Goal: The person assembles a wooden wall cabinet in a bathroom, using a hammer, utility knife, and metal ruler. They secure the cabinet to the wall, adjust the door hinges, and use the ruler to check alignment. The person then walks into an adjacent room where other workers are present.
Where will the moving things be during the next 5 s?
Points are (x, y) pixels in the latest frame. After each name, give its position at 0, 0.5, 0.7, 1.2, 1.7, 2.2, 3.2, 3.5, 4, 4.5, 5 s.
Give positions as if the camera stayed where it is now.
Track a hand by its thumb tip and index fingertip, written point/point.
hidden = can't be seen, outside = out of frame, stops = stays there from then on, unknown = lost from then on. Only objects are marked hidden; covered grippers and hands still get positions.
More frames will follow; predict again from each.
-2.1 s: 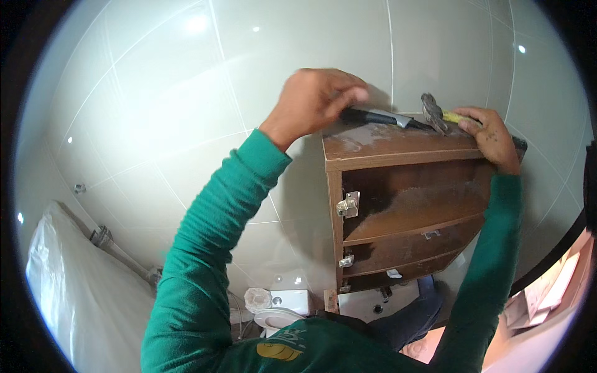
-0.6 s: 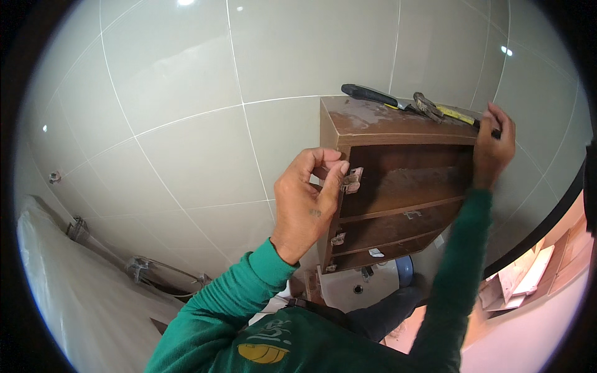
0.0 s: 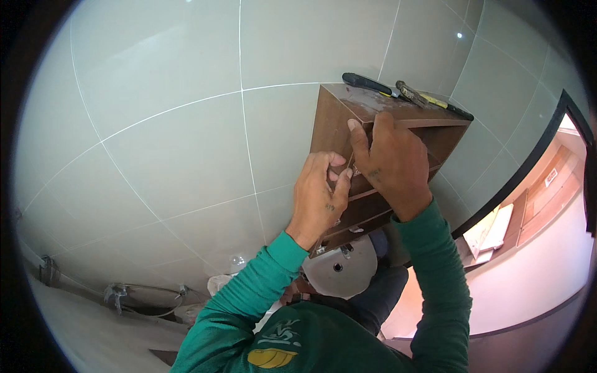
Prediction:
left hand: (347, 172)/(338, 160) (349, 171)/(340, 160) (349, 172)/(340, 158) (347, 171)/(337, 158) (351, 141)/(337, 125) (350, 134)/(338, 130) (327, 268)/(325, 263) (330, 292)/(330, 285) (356, 143)/(342, 114) (348, 133)/(340, 112) (348, 145)/(333, 127)
right hand: (355, 126)/(378, 133) (361, 129)/(384, 133) (361, 133)/(382, 135) (368, 138)/(379, 131) (369, 135)/(373, 132) (375, 130)/(383, 120) (372, 130)/(363, 114) (373, 126)/(367, 109) (373, 129)/(370, 111) (374, 132)/(372, 115) (370, 130)/(367, 120)

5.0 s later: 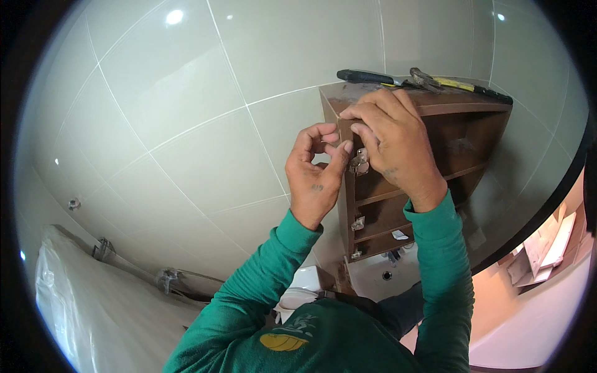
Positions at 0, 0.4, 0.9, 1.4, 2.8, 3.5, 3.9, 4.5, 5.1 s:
left hand: (349, 145)/(332, 128) (349, 136)/(338, 125) (352, 135)/(341, 129) (352, 136)/(337, 126) (323, 109)/(324, 109) (336, 131)/(323, 120) (333, 125)/(320, 112) (305, 89)/(294, 78) (353, 149)/(336, 122)
right hand: (362, 126)/(353, 116) (366, 124)/(355, 113) (366, 127)/(357, 113) (369, 126)/(359, 114) (473, 222)/(470, 219) (445, 222)/(444, 217) (451, 231)/(451, 234) (418, 234)/(420, 234) (404, 221)/(407, 215)

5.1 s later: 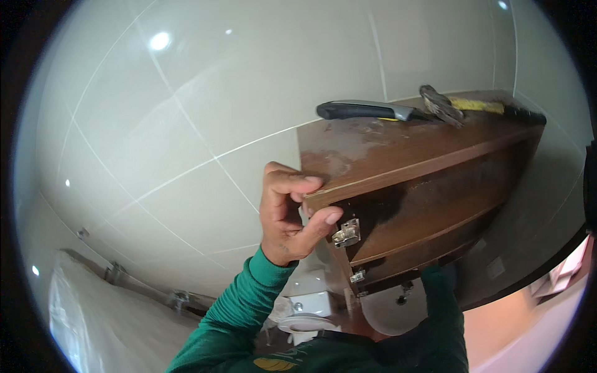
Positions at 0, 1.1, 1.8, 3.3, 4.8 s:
metal ruler: hidden (353, 286) (289, 267) (306, 231) (291, 180)
left hand: (339, 210)/(312, 181) (312, 273)/(305, 235) (254, 226)/(249, 218) (365, 234)/(319, 190) (358, 239)/(321, 184)
right hand: (417, 243)/(420, 236) (439, 306)/(442, 294) (357, 310)/(352, 310) (443, 258)/(353, 236) (329, 55)/(328, 115)

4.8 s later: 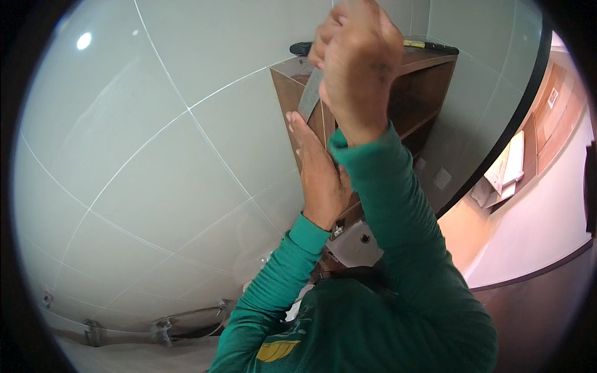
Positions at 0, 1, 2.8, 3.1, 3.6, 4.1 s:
metal ruler: (314, 84) (409, 145) (432, 119) (432, 119) hidden hidden
left hand: (337, 164)/(297, 118) (305, 158)/(262, 116) (324, 114)/(314, 97) (320, 117)/(316, 98) (343, 138)/(326, 108) (315, 118)/(307, 94)
right hand: outside/(346, 35) (523, 86)/(507, 120) (339, 108)/(342, 91) (339, 111)/(335, 91) (337, 113)/(335, 92) (336, 110)/(348, 98)

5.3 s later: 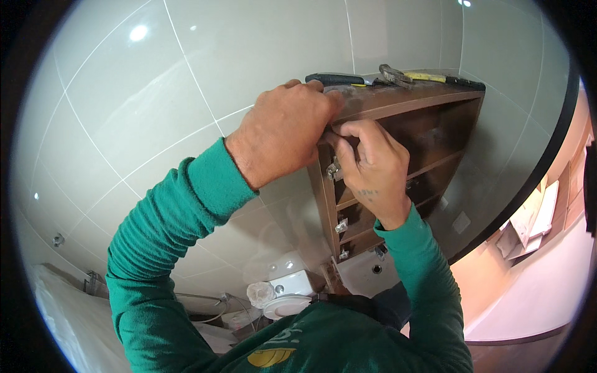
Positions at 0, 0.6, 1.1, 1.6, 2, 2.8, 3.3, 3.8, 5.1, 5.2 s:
left hand: (308, 129)/(321, 114) (304, 129)/(319, 114) (310, 139)/(327, 116) (310, 125)/(321, 117) (305, 127)/(324, 122) (275, 139)/(278, 131) (316, 137)/(318, 107) (327, 139)/(313, 105) (316, 121)/(319, 113) (317, 109)/(319, 102)
right hand: (340, 140)/(345, 131) (339, 138)/(344, 129) (335, 137)/(340, 130) (341, 137)/(345, 132) (335, 133)/(341, 128) (341, 152)/(345, 139) (331, 135)/(335, 126) (352, 131)/(351, 126) (341, 123)/(341, 119) (340, 123)/(342, 119)

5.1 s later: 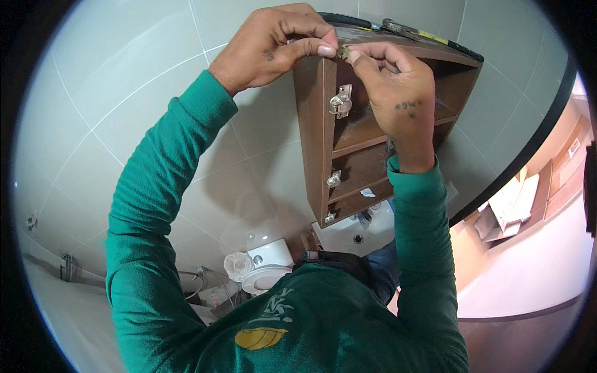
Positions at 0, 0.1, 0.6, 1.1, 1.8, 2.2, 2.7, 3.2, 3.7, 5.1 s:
black and grey utility knife: (347, 20) (347, 20) (347, 20) (347, 20) (347, 20) (347, 20) (347, 20) (347, 20) (347, 20) (201, 62)
left hand: (329, 51)/(332, 46) (329, 42)/(330, 39) (291, 101)/(285, 94) (358, 248)/(360, 244) (338, 71)/(307, 62) (337, 67)/(310, 55) (328, 79)/(306, 68) (320, 72)/(302, 59) (363, 15)/outside (215, 69)/(215, 40)
right hand: (357, 54)/(354, 54) (355, 55)/(355, 54) (350, 61)/(355, 58) (345, 65)/(349, 54) (375, 70)/(371, 55) (360, 64)/(351, 44) (349, 73)/(346, 55) (394, 55)/(394, 29) outside (349, 62)/(342, 51)

